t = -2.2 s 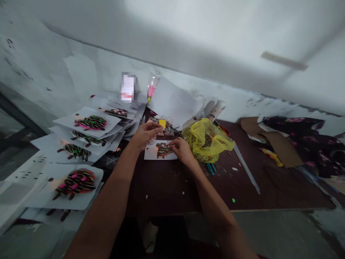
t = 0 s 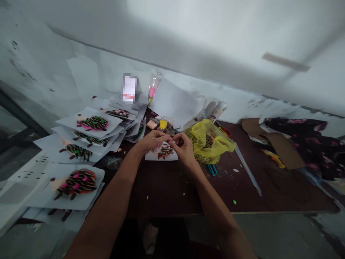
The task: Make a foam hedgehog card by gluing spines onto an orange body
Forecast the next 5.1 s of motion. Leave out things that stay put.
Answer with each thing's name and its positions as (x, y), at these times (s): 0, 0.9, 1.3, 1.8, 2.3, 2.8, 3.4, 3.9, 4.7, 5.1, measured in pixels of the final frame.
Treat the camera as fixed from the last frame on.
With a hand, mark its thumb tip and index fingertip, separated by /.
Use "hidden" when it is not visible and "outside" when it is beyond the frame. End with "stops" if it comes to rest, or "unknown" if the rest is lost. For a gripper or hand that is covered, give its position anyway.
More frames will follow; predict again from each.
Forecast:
left hand: (171, 136)/(171, 141) (166, 133)/(167, 136) (166, 133)/(167, 136) (166, 133)/(167, 136) (164, 138)/(165, 140) (160, 148)/(162, 148) (161, 149)/(163, 149) (161, 150)/(162, 150) (161, 150)/(164, 153) (161, 151)/(162, 153)
right hand: (169, 141)/(172, 140) (166, 150)/(165, 150) (166, 150)/(164, 151) (167, 151)/(164, 151) (167, 151)/(163, 150) (167, 151)/(164, 151) (168, 151)/(164, 151) (170, 150)/(165, 149) stops

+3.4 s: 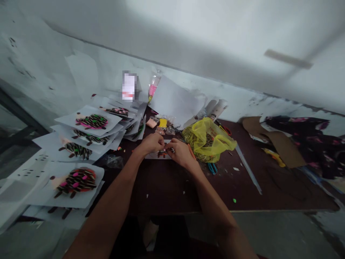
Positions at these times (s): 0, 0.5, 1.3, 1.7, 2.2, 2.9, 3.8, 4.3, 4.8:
left hand: (161, 148)/(163, 148) (161, 148)/(162, 149) (161, 149)/(164, 151) (161, 149)/(162, 152) (162, 147)/(163, 149) (162, 145)/(161, 146) (169, 137)/(166, 138) (170, 134)/(166, 133) (172, 132)/(169, 134)
right hand: (168, 149)/(164, 150) (170, 148)/(165, 147) (171, 149)/(165, 148) (171, 148)/(165, 148) (171, 149)/(165, 148) (171, 147)/(167, 147) (172, 138)/(174, 142) (172, 138)/(173, 137) (177, 134)/(180, 137)

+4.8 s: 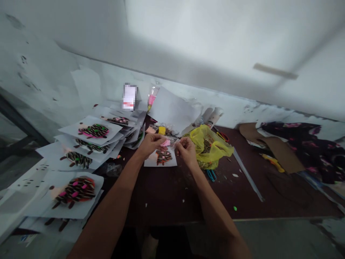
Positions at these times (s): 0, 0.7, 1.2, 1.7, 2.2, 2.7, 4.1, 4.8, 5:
small clear bag of pink clay: (166, 143) (166, 145) (166, 146) (166, 145) (167, 145) (166, 147) (153, 138) (156, 142) (157, 142)
left hand: (170, 139)/(168, 142) (169, 145)/(168, 141) (169, 144)/(167, 143) (169, 146)/(167, 141) (171, 145)/(168, 142) (171, 144)/(167, 144) (156, 133)/(158, 130) (162, 135)/(164, 134) (163, 132)/(164, 135)
right hand: (176, 142)/(179, 144) (173, 145)/(170, 145) (169, 147)/(166, 144) (168, 147)/(165, 146) (169, 147)/(167, 147) (170, 147)/(166, 146) (174, 144)/(174, 144) (176, 140)/(176, 147) (174, 142)/(172, 142)

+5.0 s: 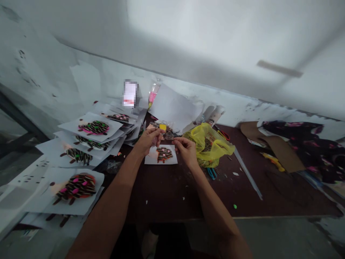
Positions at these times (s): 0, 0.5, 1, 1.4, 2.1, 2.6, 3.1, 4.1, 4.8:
left hand: (164, 129)/(165, 132) (165, 130)/(165, 133) (166, 131)/(165, 133) (166, 133)/(166, 135) (166, 133)/(165, 135) (165, 132)/(165, 134) (165, 133)/(165, 134) (161, 151)/(165, 153) (162, 153)/(166, 154)
right hand: (174, 139)/(173, 140) (175, 139)/(176, 146) (174, 143)/(172, 142) (174, 147)/(170, 147) (171, 153)/(169, 153) stops

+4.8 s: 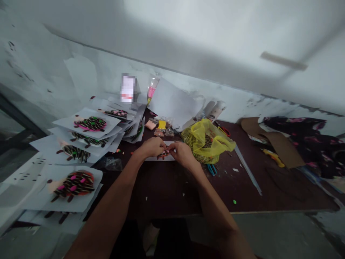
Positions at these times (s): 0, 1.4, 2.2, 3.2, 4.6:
small clear bag of pink clay: hidden hidden hidden (170, 140) (181, 139)
left hand: (161, 150)/(166, 151) (162, 149)/(166, 150) (163, 147)/(165, 149) (173, 138)/(167, 138) (153, 134)/(158, 133)
right hand: (170, 151)/(167, 150) (171, 149)/(169, 148) (173, 148)/(170, 148) (177, 137)/(178, 141) (191, 139)/(191, 133)

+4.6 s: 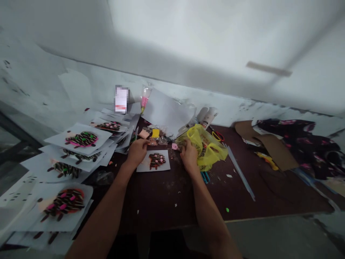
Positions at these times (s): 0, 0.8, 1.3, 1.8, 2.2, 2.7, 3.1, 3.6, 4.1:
left hand: (146, 144)/(151, 143) (141, 149)/(145, 150) (143, 148)/(148, 149) (146, 148)/(149, 150) (145, 146)/(150, 145) (144, 147)/(150, 145) (143, 147)/(148, 146) (141, 148)/(147, 149) (141, 144)/(148, 144)
right hand: (184, 147)/(183, 140) (171, 151)/(171, 154) (171, 150)/(169, 151) (173, 150)/(170, 147) (172, 150)/(170, 149) (172, 151)/(169, 150) (170, 152)/(169, 154) (171, 152)/(168, 154) (173, 148)/(170, 149)

